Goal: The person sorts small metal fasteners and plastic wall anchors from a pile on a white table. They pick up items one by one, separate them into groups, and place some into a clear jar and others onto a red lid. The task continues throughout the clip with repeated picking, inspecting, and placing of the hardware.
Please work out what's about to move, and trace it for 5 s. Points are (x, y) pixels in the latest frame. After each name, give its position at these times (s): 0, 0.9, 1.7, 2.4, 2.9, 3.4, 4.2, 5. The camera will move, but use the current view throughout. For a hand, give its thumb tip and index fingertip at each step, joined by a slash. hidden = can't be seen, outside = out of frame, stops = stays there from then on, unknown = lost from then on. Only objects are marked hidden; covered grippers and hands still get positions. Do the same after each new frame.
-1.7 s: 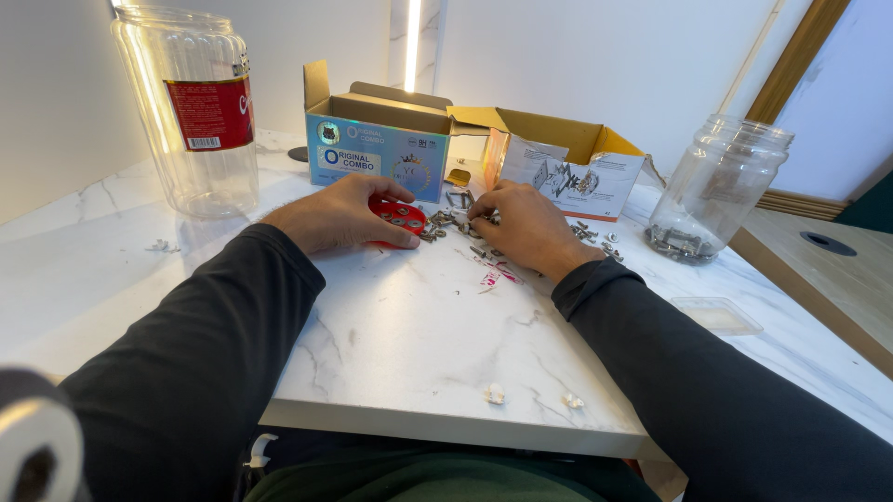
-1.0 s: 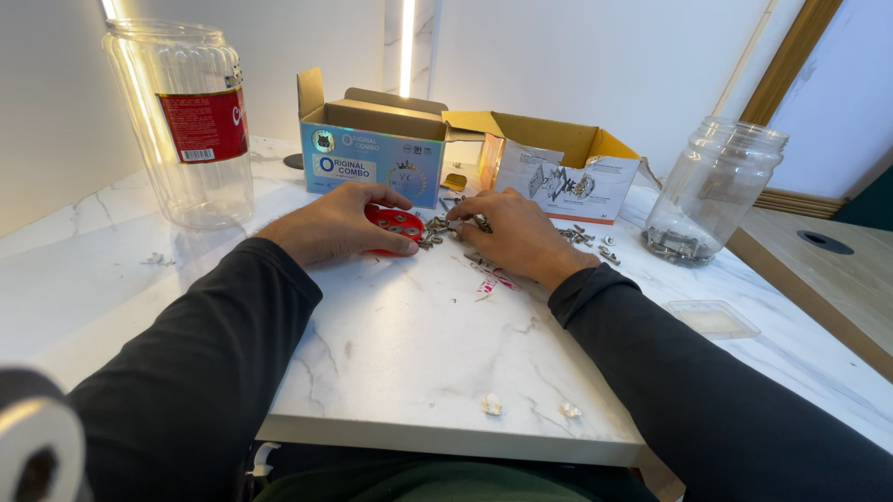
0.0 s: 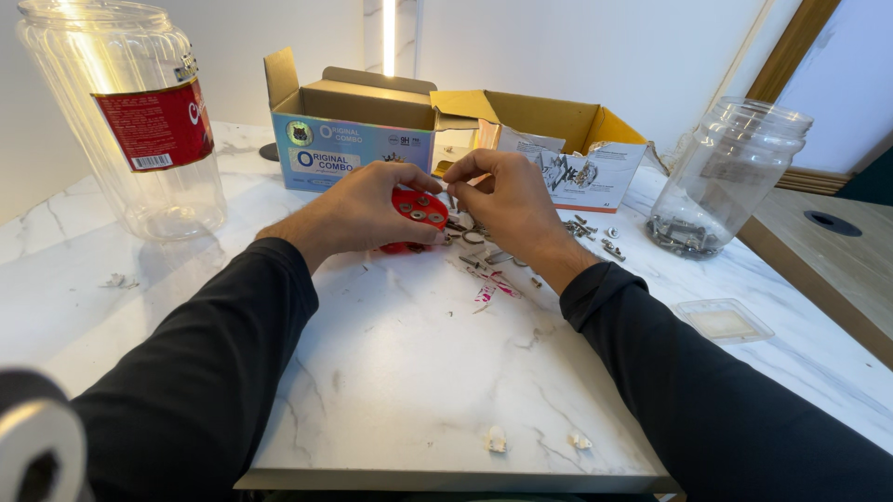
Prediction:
red plastic lid: (417, 215) (429, 211) (434, 241) stops
small white plastic wall anchor: (445, 183) (441, 180) (530, 111) hidden hidden hidden hidden hidden
left hand: (444, 246)/(438, 196) (460, 235)/(425, 127) (532, 119)/(517, 41) (521, 121)/(504, 65) (509, 156)/(485, 111) (500, 157)/(477, 99) (484, 165)/(477, 114) (498, 212)/(483, 212)
right hand: (453, 189)/(451, 182) (442, 188)/(449, 179) (532, 112)/(536, 95) (544, 115)/(550, 94) (538, 134)/(543, 113) (536, 145)/(541, 124) (521, 161)/(526, 153) (515, 218)/(509, 207)

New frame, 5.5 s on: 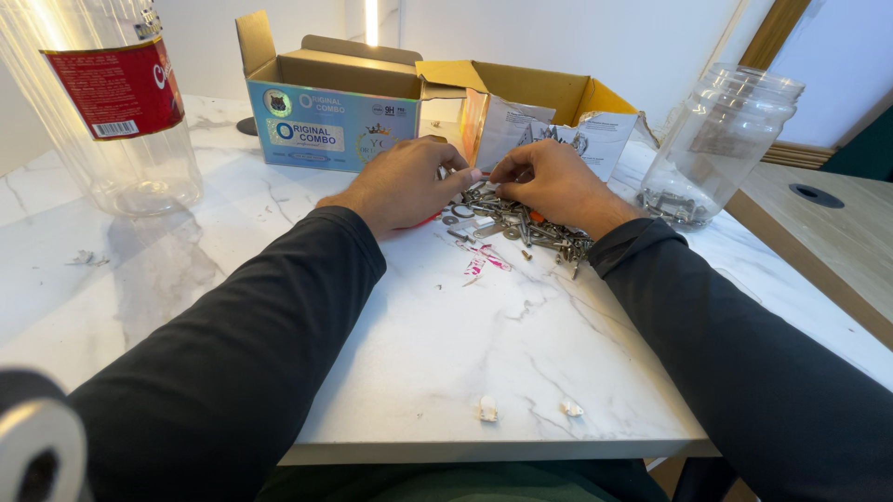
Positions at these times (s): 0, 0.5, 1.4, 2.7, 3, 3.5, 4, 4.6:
red plastic lid: (419, 220) (419, 220) (397, 211) (386, 198) (366, 201) (337, 197) (349, 199) (333, 225)
left hand: (475, 177)/(458, 180) (447, 174)/(437, 163) (435, 244)/(420, 172) (407, 217)/(414, 183) (392, 208)/(401, 176) (354, 218)/(372, 182) (385, 214)/(383, 199) (384, 233)/(386, 215)
right hand: (501, 193)/(496, 183) (496, 180)/(494, 166) (504, 135)/(500, 130) (468, 146)/(475, 132) (388, 240)/(394, 202) (422, 228)/(413, 216) (417, 232)/(408, 221) (412, 221)/(415, 216)

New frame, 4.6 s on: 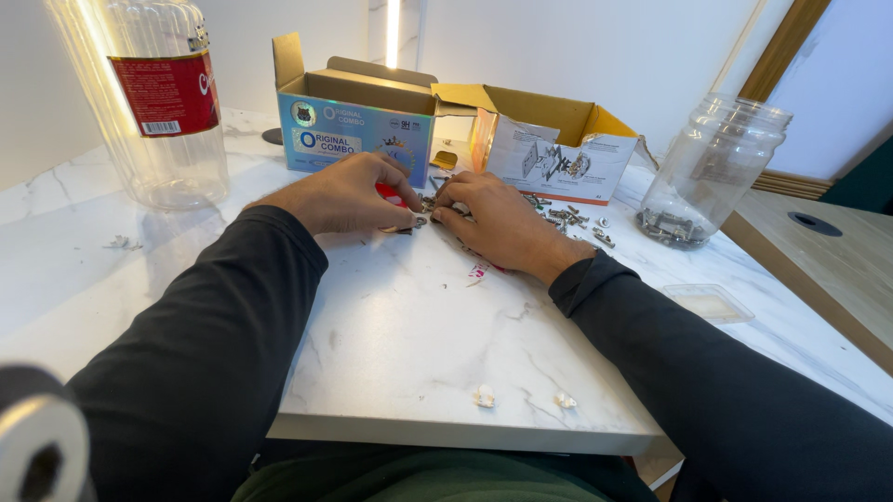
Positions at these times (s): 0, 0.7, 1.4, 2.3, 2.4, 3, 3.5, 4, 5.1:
small metal washer: (420, 220) (409, 225) (419, 228) (386, 200) (388, 202) hidden hidden hidden hidden
left hand: (410, 226)/(412, 211) (398, 230)/(403, 221) (413, 237)/(414, 224) (384, 198)/(375, 195) (387, 202)/(377, 197) (348, 166)/(351, 168) (396, 208)/(383, 198) (404, 191)/(394, 187) (433, 168)/(434, 165)
right hand: (436, 217)/(439, 213) (423, 225)/(415, 217) (428, 233)/(426, 225) (424, 232)/(422, 226) (425, 233)/(421, 226) (427, 229)/(426, 224) (427, 229)/(428, 225) (429, 230)/(430, 226) (460, 231)/(458, 222)

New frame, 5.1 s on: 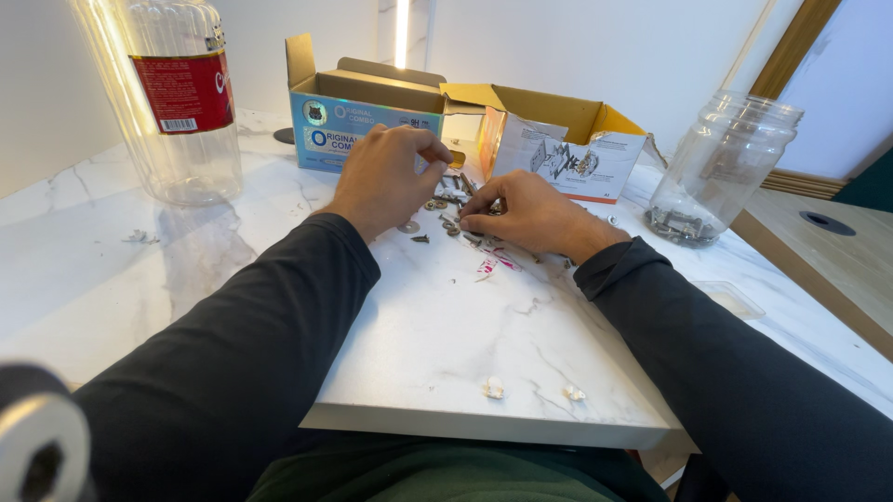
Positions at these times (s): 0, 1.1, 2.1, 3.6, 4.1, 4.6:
small metal nut: (460, 223) (465, 172) (420, 164) (413, 201) hidden hidden
left hand: (440, 166)/(441, 163) (469, 195)/(464, 171) (415, 170)/(410, 164) (403, 207)/(412, 201) (399, 193)/(413, 186) (411, 177)/(392, 172)
right hand: (467, 228)/(464, 220) (468, 174)/(471, 176) (467, 227)/(463, 226) (442, 236)/(431, 231) (455, 237)/(443, 234) (460, 215)/(462, 212)

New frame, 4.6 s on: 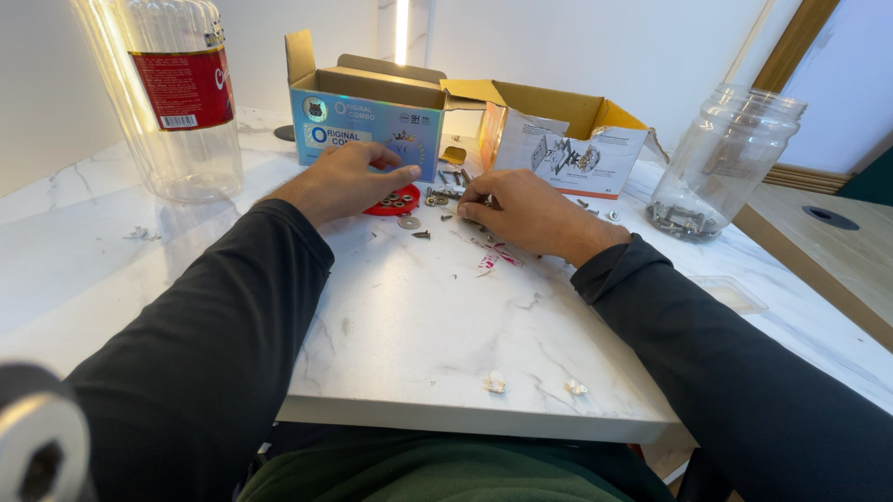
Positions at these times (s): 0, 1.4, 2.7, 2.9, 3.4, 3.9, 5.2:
red plastic lid: (392, 201) (426, 216) (406, 200) (410, 201) (421, 214) stops
large flat metal washer: (409, 222) hidden (434, 228) (439, 229) (460, 189) (450, 187) (431, 209)
left hand: (413, 173)/(394, 168) (449, 245)/(441, 171) (412, 201)/(407, 168) (418, 211)/(413, 167) (434, 226)/(426, 179) (432, 247)/(423, 205) (430, 243)/(416, 206)
right hand: (462, 211)/(465, 209) (456, 211)/(456, 206) (442, 229)/(438, 226) (445, 234)/(440, 228) (465, 193)/(471, 196) (454, 188)/(456, 185) (461, 201)/(444, 204)

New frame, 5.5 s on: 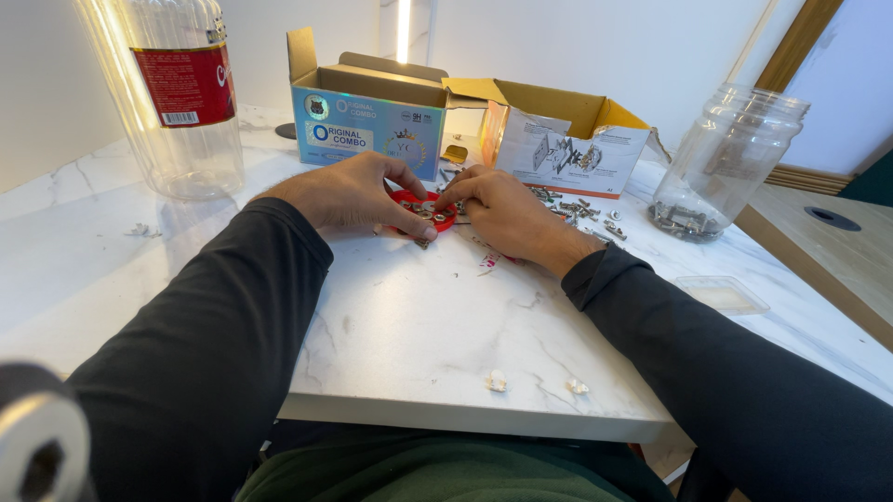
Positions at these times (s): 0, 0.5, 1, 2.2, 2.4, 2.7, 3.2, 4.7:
small metal washer: hidden hidden hidden (485, 220) (487, 221) (483, 221) (469, 168) (414, 172)
left hand: (431, 241)/(418, 204) (433, 242)/(418, 204) (442, 247)/(434, 208) (436, 190)/(426, 173) (431, 161)/(432, 158) (438, 162)/(439, 159) (460, 170)/(463, 161) (408, 173)/(414, 165)
right hand: (472, 205)/(439, 207) (478, 195)/(451, 202) (494, 201)/(479, 201) (489, 222)/(492, 218) (493, 224)/(492, 219) (489, 227)/(490, 225) (470, 171)/(471, 172) (467, 211)/(473, 208)

